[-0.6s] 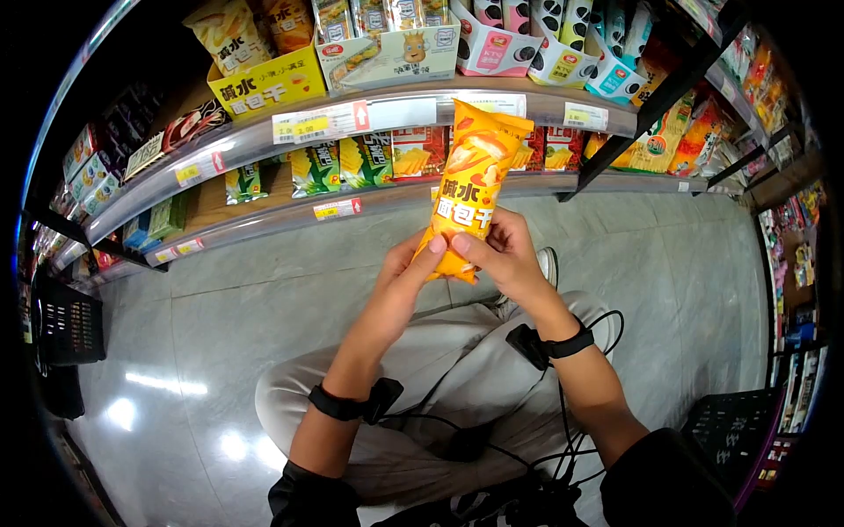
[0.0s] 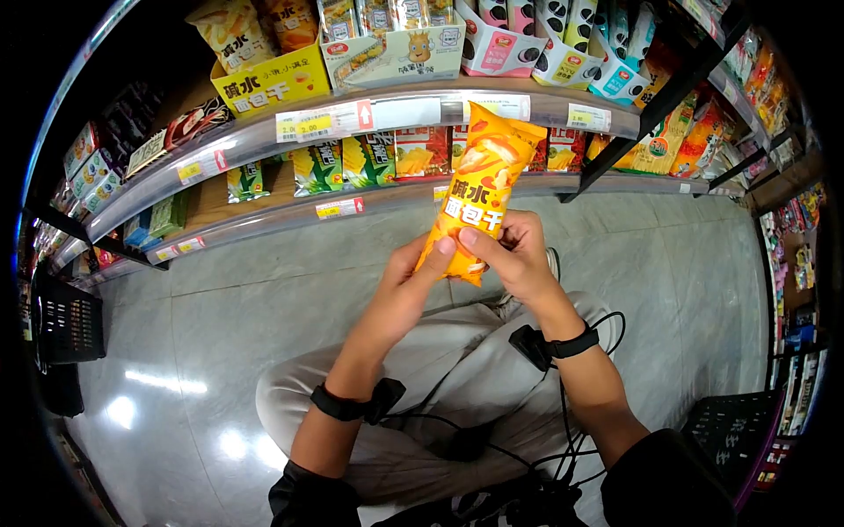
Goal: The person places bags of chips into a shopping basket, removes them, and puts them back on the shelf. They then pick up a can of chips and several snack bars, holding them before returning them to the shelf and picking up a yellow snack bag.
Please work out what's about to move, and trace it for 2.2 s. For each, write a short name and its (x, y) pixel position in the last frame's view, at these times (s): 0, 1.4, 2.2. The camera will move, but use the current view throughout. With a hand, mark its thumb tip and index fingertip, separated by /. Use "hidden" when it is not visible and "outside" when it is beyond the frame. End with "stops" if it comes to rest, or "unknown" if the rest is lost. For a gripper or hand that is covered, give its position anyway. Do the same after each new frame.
orange-yellow snack bag: (480, 192) (277, 19) (277, 19)
left hand: (447, 235)/(471, 240) (251, 203)/(302, 193) (320, 193)/(370, 201)
right hand: (464, 233)/(454, 222) (344, 20)/outside (646, 41)/(658, 38)

